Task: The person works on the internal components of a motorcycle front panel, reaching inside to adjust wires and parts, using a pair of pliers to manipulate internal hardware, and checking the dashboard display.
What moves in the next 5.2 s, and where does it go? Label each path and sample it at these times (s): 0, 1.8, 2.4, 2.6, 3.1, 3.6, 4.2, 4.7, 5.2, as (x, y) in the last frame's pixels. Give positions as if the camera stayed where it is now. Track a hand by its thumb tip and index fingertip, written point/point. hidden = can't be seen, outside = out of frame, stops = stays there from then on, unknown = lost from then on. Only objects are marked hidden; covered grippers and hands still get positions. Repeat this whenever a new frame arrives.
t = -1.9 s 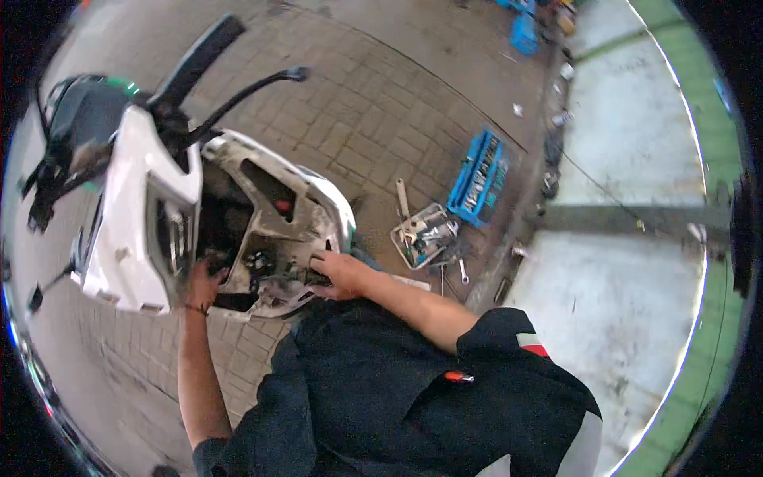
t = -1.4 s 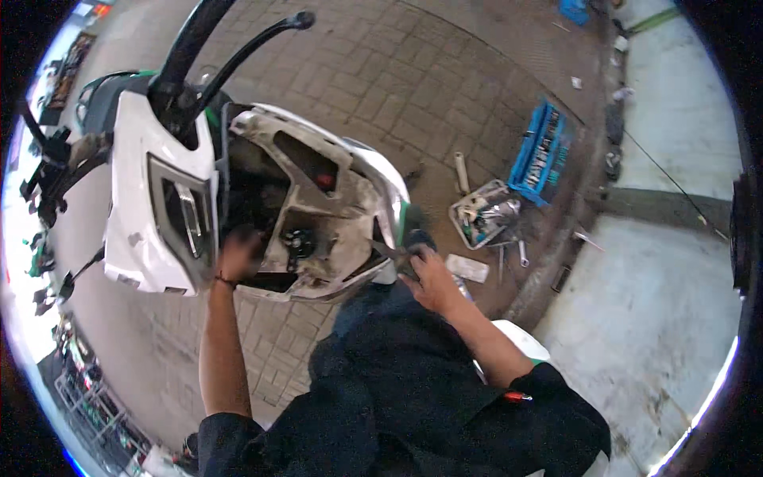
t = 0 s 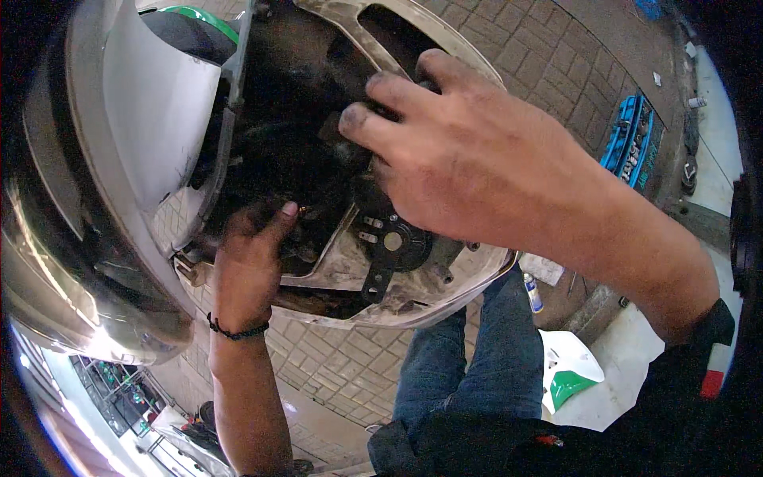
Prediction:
dark-handled metal pliers: (355, 149) (351, 154) (352, 146) (354, 143) (351, 146) (353, 163) (546, 145) (506, 196) hidden
left hand: (293, 205)/(286, 205) (298, 220)/(282, 210) (302, 212)/(281, 203) (302, 211)/(285, 204) (302, 214)/(275, 201) (306, 219)/(287, 208) (272, 238)/(248, 223) (278, 224)/(252, 220) (298, 208)/(273, 211)
right hand: (412, 177)/(419, 168) (405, 163)/(385, 141) (392, 127)/(387, 105) (408, 130)/(404, 110) (389, 122)/(394, 109) (398, 122)/(388, 112) (571, 187)/(564, 151) (505, 205)/(515, 199) (490, 154)/(503, 158)

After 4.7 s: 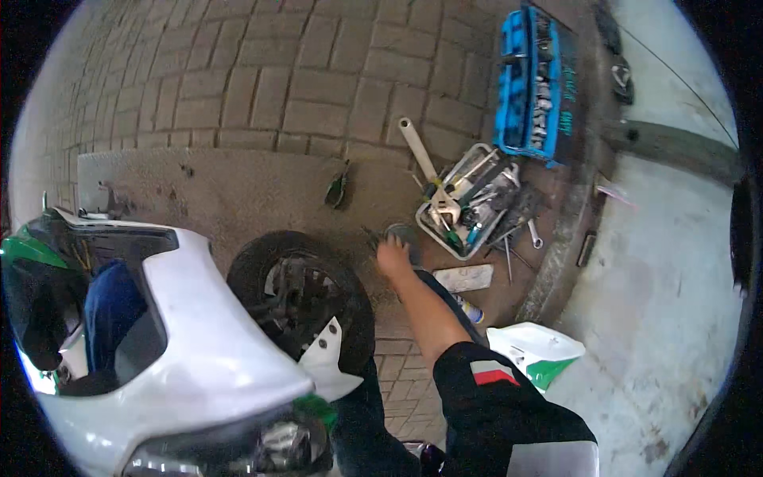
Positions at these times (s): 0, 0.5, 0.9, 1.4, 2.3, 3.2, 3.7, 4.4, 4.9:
green and black pliers: (339, 187) (347, 185) (397, 303) hidden hidden hidden hidden hidden hidden
left hand: (160, 467)/(149, 463) (160, 457)/(152, 458) outside outside outside outside outside outside outside/(156, 476)
right hand: (375, 256)/(387, 238) (332, 197)/(355, 186) (385, 324)/(398, 271) outside unknown

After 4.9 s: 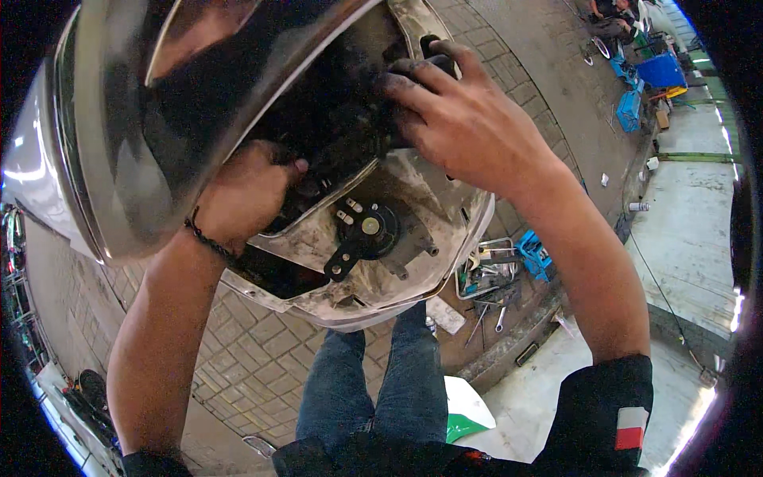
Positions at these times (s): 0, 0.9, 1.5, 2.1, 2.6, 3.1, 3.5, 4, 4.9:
green and black pliers: (367, 126) (367, 122) (442, 90) (479, 329) (503, 278) (336, 148) (325, 131) (529, 246) (499, 245)
left hand: (302, 166)/(287, 171) (299, 160)/(281, 174) (303, 164)/(297, 163) (309, 163)/(295, 140) (301, 171)/(290, 129) (287, 176)/(306, 142) (301, 168)/(300, 135) (292, 170)/(290, 142) (281, 186)/(270, 172)
right hand: (418, 130)/(419, 124) (414, 119)/(418, 118) (500, 110)/(477, 78) (473, 343)/(477, 343) (491, 283)/(489, 280) (389, 169)/(377, 137) (366, 152)/(361, 125) (503, 250)/(515, 239) (485, 240)/(493, 238)

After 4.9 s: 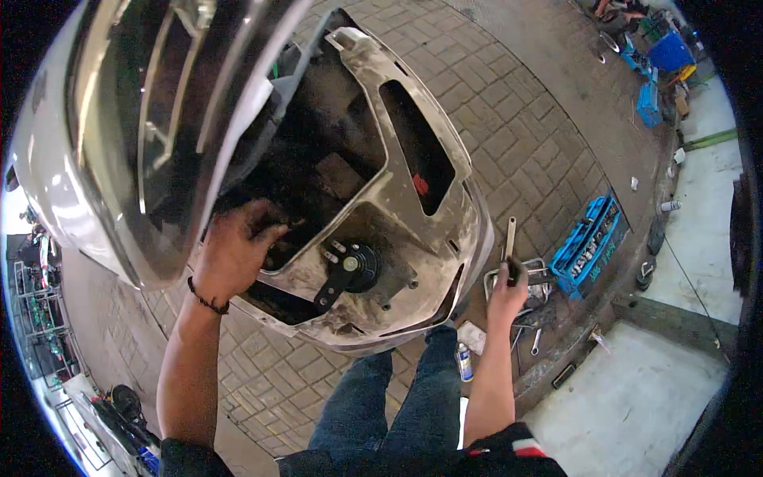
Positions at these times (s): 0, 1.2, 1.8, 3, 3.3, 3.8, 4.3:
round black horn with bracket: (352, 265) (337, 184) (342, 175) (312, 186) (316, 187) (313, 185) (311, 195)
left hand: (283, 231)/(276, 218) (310, 225)/(296, 190) (312, 218)/(311, 194) (306, 212)/(310, 189) (308, 207)/(303, 190) (299, 205)/(297, 191) (302, 217)/(299, 203)
right hand: (499, 266)/(508, 264) (352, 204)/(351, 139) (324, 180)/(327, 151) (313, 165)/(331, 130) (320, 168)/(344, 104) (311, 177)/(332, 133) (319, 190)/(322, 159)

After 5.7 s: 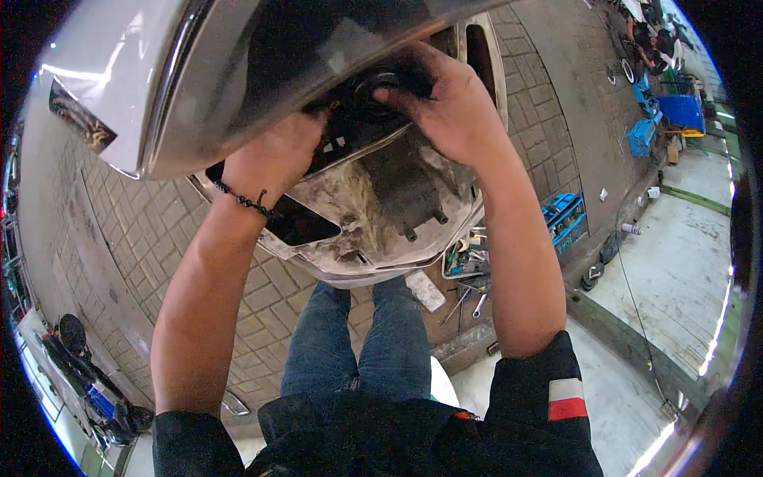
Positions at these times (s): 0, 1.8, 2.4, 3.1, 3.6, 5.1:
round black horn with bracket: (381, 93) (376, 98) (375, 92) (373, 92) (370, 106) hidden
left hand: (315, 120)/(309, 105) (331, 117)/(316, 103) (318, 139)/(315, 111) (329, 134)/(317, 115) (301, 191)/(289, 167) (185, 163)/(191, 154)
right hand: (387, 90)/(396, 57) (381, 93)/(388, 66) (377, 93)/(385, 67) (375, 87)/(390, 64) (376, 99)/(389, 64) (372, 84)/(374, 60)

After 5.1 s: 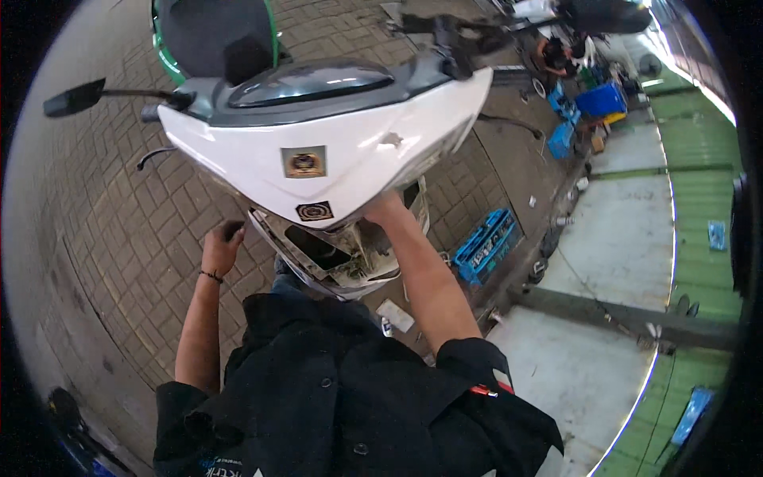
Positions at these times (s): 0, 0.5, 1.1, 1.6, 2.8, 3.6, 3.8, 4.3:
round black horn with bracket: hidden hidden hidden hidden hidden (333, 211) (342, 216) (345, 243)
left hand: (244, 230)/(242, 225) (252, 234)/(250, 228) (260, 248)/(258, 244) (332, 260)/(336, 245) (342, 251)/(309, 224) (329, 247)/(320, 240) (328, 247)/(315, 242) (331, 250)/(313, 234)
right hand: (355, 182)/(351, 165) (351, 209)/(360, 192) (333, 207)/(328, 191) (323, 217)/(314, 197) (318, 223)/(322, 216) (327, 220)/(327, 200) (338, 225)/(340, 204) (347, 255)/(347, 234)

